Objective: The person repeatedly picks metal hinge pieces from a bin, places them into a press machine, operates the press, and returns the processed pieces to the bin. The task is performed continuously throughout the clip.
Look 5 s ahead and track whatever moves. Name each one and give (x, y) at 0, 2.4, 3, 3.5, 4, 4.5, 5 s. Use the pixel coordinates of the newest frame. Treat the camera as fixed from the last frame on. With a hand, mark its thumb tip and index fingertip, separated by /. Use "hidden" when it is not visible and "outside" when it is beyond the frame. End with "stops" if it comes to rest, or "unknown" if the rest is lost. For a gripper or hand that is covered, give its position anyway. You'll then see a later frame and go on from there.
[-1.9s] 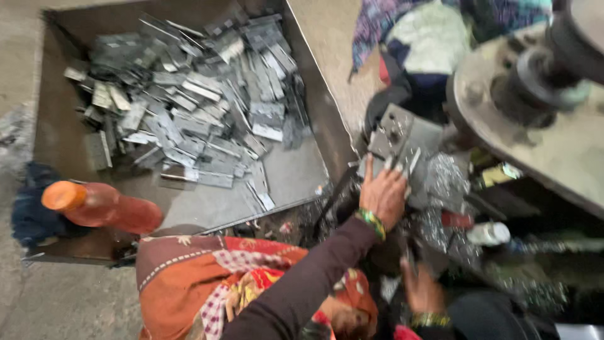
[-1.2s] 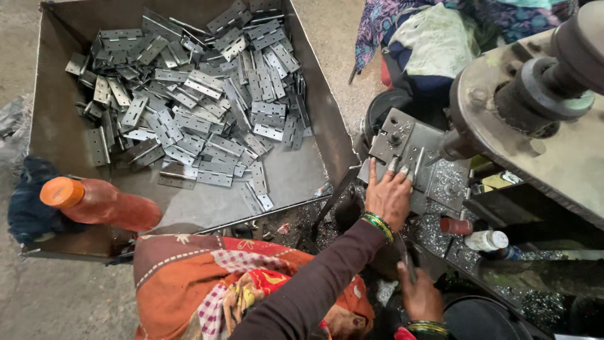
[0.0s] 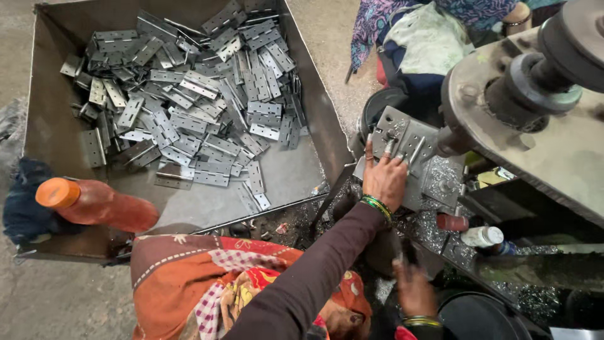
metal press lever: (407, 262) hidden (415, 254) (407, 259) (408, 254) (398, 262) (393, 264)
steel hinge: (255, 177) (283, 182) (284, 176) (346, 189) (404, 184) (406, 170) (407, 169)
left hand: (395, 174)/(401, 169) (278, 197)/(270, 180) (279, 178)/(279, 171) (337, 193)/(336, 175) (403, 206)/(398, 178) (407, 199)/(403, 172) (404, 195)/(405, 172)

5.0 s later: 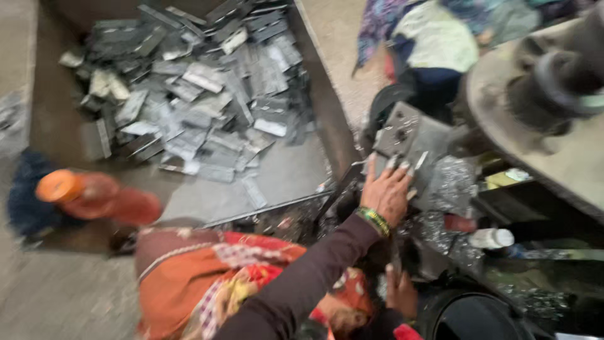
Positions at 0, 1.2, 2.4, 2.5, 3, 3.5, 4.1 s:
metal press lever: (396, 263) (398, 262) (409, 257) (404, 251) (413, 258) (395, 260) (401, 257)
steel hinge: (416, 168) (426, 150) (422, 209) (415, 198) (414, 183) (416, 168) (420, 158)
left hand: (411, 194)/(413, 171) (413, 170)/(419, 156) (398, 212)/(412, 198) (406, 205)/(416, 187) (400, 203)/(409, 178) (406, 190)/(409, 170) (410, 183)/(416, 164)
right hand: (390, 265)/(397, 273) (394, 267)/(398, 278) (399, 256)/(410, 270) (398, 257)/(407, 269) (402, 259)/(414, 264) (389, 265)/(398, 268) (398, 268)/(400, 270)

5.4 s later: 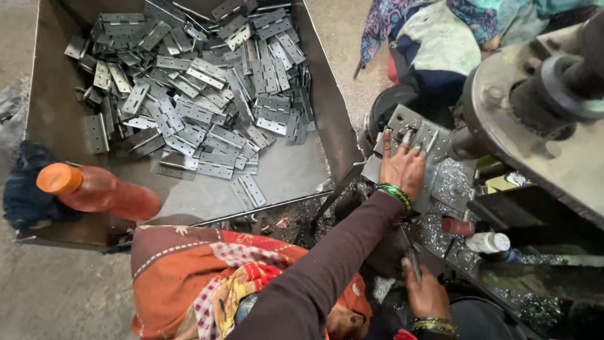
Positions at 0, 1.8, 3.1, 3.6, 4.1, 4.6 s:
metal press lever: (413, 262) (407, 239) (405, 263) (413, 262) stops
steel hinge: (247, 192) (253, 180) (418, 183) (417, 178) (419, 167) (421, 165)
left hand: (413, 170)/(420, 159) (261, 176)/(253, 167) (417, 211)/(411, 182) (411, 206)/(408, 181) (408, 191)/(411, 174) (409, 189)/(411, 179)
right hand: (406, 268)/(412, 280) (394, 233)/(398, 238) (400, 268)/(406, 273) (405, 265)/(415, 275) stops

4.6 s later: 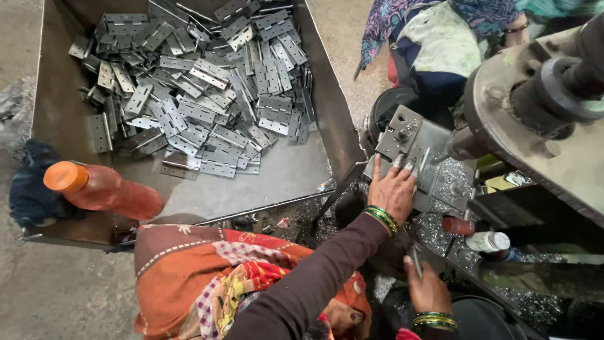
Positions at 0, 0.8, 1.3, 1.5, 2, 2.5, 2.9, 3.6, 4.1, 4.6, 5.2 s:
metal press lever: (415, 261) (395, 263) (402, 261) (413, 263) (420, 263) (402, 260) (392, 264) (405, 257) (406, 258) (413, 261) (414, 264)
steel hinge: (422, 164) (427, 153) (428, 147) (427, 151) (429, 147) (428, 143) (430, 145) (407, 199) (425, 192) (418, 179) (416, 177)
left hand: (409, 188)/(412, 179) (412, 176)/(416, 163) (412, 167)/(418, 155) (411, 171)/(420, 155) (415, 170)/(419, 166) (412, 160)/(417, 154) (414, 162)/(423, 148) (394, 211)/(411, 202) (426, 221)/(425, 197) (412, 201)/(411, 180) (408, 201)/(409, 178)
right hand: (409, 263)/(415, 271) (390, 269)/(399, 270) (398, 266)/(412, 272) (404, 263)/(410, 272) (415, 261)/(424, 269) (397, 266)/(409, 271) (383, 268)/(396, 271) (397, 260)/(408, 263) (397, 263)/(407, 269) (403, 265)/(414, 273) (406, 264)/(414, 274)

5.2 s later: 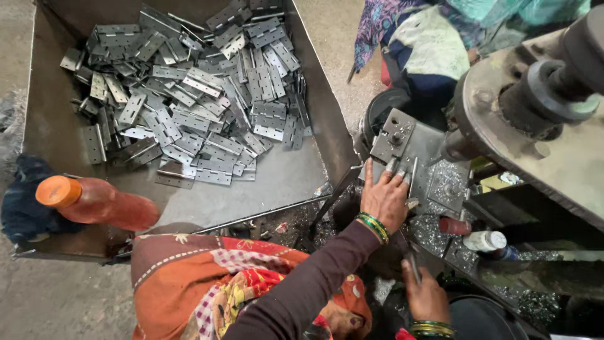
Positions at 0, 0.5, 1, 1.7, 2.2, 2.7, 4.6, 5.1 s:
steel hinge: (412, 179) (413, 178) (412, 174) (420, 154) (419, 156) (422, 152) hidden hidden
left hand: (404, 203)/(405, 180) (411, 203)/(408, 182) (402, 193)/(405, 177) (400, 174)/(412, 158) (407, 178)/(411, 169) (404, 171)/(409, 167) (404, 203)/(410, 179) (219, 164)/(217, 146)

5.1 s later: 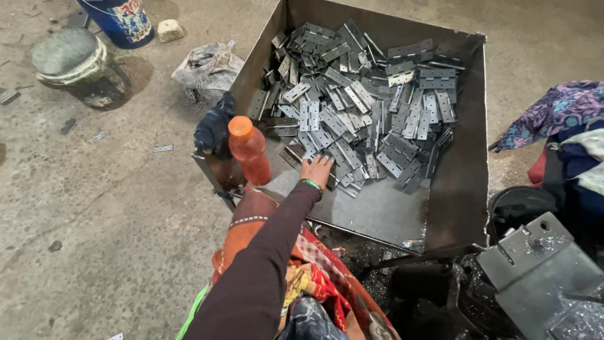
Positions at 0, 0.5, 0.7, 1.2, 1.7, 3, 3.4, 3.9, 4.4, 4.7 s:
steel hinge: (324, 174) (349, 198) (447, 262) (516, 309) (537, 291) (562, 275) (562, 279) (570, 273) (568, 273) (565, 272)
left hand: (329, 167)/(336, 151) (341, 202)/(345, 194) (409, 243)/(427, 243) (491, 324)/(503, 299) (505, 306)/(516, 287) (522, 284)/(538, 274) (521, 288)/(536, 279) (527, 278)/(546, 273) (530, 280)/(544, 270) (533, 286)/(547, 267)

